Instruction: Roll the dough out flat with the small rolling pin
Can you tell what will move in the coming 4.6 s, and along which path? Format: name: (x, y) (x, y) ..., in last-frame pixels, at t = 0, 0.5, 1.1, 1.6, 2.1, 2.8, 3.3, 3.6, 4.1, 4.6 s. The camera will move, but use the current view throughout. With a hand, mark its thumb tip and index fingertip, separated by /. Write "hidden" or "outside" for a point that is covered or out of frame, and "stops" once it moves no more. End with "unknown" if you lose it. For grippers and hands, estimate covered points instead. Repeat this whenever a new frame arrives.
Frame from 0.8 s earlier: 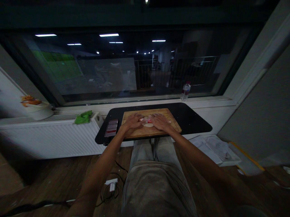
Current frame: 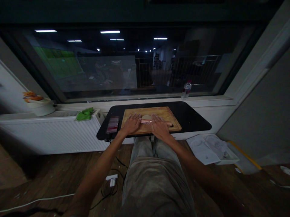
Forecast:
small wooden rolling pin with red label: (146, 122) (146, 124) (146, 119) (149, 116) (151, 106) (149, 114) (148, 116) stops
flat round piece of dough: (147, 119) (147, 119) (147, 119) (147, 119) (153, 120) (148, 120) stops
left hand: (140, 119)/(142, 117) (139, 121)/(141, 118) (141, 114)/(142, 113) (140, 110)/(138, 107) (154, 125)/(154, 118) (141, 110)/(139, 114) (140, 116)/(141, 113) (140, 117)/(142, 111) (140, 116)/(141, 114) (140, 118)/(140, 116)
right hand: (150, 122)/(150, 114) (149, 127)/(150, 118) (150, 116)/(149, 111) (154, 118)/(151, 114) (157, 111)/(155, 106) (155, 115)/(152, 112) (156, 112)/(154, 109) (155, 112)/(152, 108) (153, 110)/(153, 108) unknown

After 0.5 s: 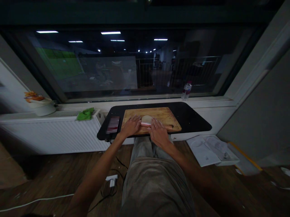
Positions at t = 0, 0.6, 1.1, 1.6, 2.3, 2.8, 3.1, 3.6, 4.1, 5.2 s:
small wooden rolling pin with red label: (146, 124) (147, 119) (149, 116) (151, 107) (149, 114) (148, 116) (148, 116) (148, 117) (149, 117) (151, 121)
flat round piece of dough: (147, 120) (147, 120) (147, 120) (153, 120) (149, 120) stops
left hand: (140, 121)/(141, 119) (141, 115)/(143, 113) (140, 111)/(138, 107) (155, 125)/(155, 119) (141, 111)/(139, 114) (140, 117)/(141, 113) (140, 117)/(142, 112) (140, 117)/(141, 115) (140, 118)/(140, 116) (141, 118)/(140, 118)
right hand: (149, 128)/(150, 119) (150, 116)/(149, 112) (155, 119)/(152, 115) (158, 111)/(156, 107) (155, 115)/(152, 112) (156, 113)/(154, 109) (156, 112)/(153, 108) (153, 111)/(153, 109) unknown

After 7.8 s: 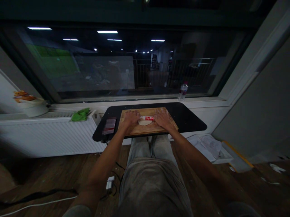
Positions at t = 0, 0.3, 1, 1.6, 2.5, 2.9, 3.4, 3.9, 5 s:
right hand: (154, 116)/(154, 116) (155, 118)/(154, 117) (155, 120)/(155, 116) (158, 117)/(157, 113) (155, 118)/(153, 117) (153, 113)/(150, 110) (154, 115)/(152, 113) (153, 116)/(153, 115) (153, 121)/(155, 116)

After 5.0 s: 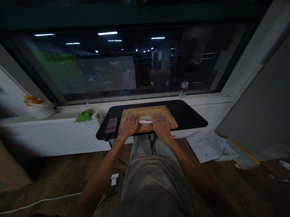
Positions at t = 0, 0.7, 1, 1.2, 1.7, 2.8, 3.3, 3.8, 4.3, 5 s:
right hand: (154, 120)/(156, 114) (154, 118)/(155, 114) (154, 115)/(154, 115) (153, 113)/(154, 113) (152, 112)/(152, 111) (150, 123)/(153, 117) (152, 114)/(154, 112) (152, 110)/(153, 105) (152, 109)/(153, 106) (154, 112)/(155, 112)

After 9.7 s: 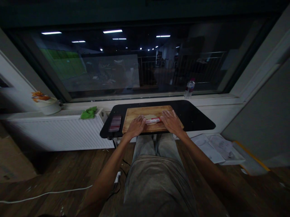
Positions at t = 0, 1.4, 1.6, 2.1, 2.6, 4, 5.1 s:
right hand: (162, 117)/(160, 112) (161, 112)/(161, 111) (160, 110)/(161, 111) (159, 108)/(160, 111) (161, 112)/(162, 113) (159, 124)/(162, 117) (153, 133)/(155, 124)

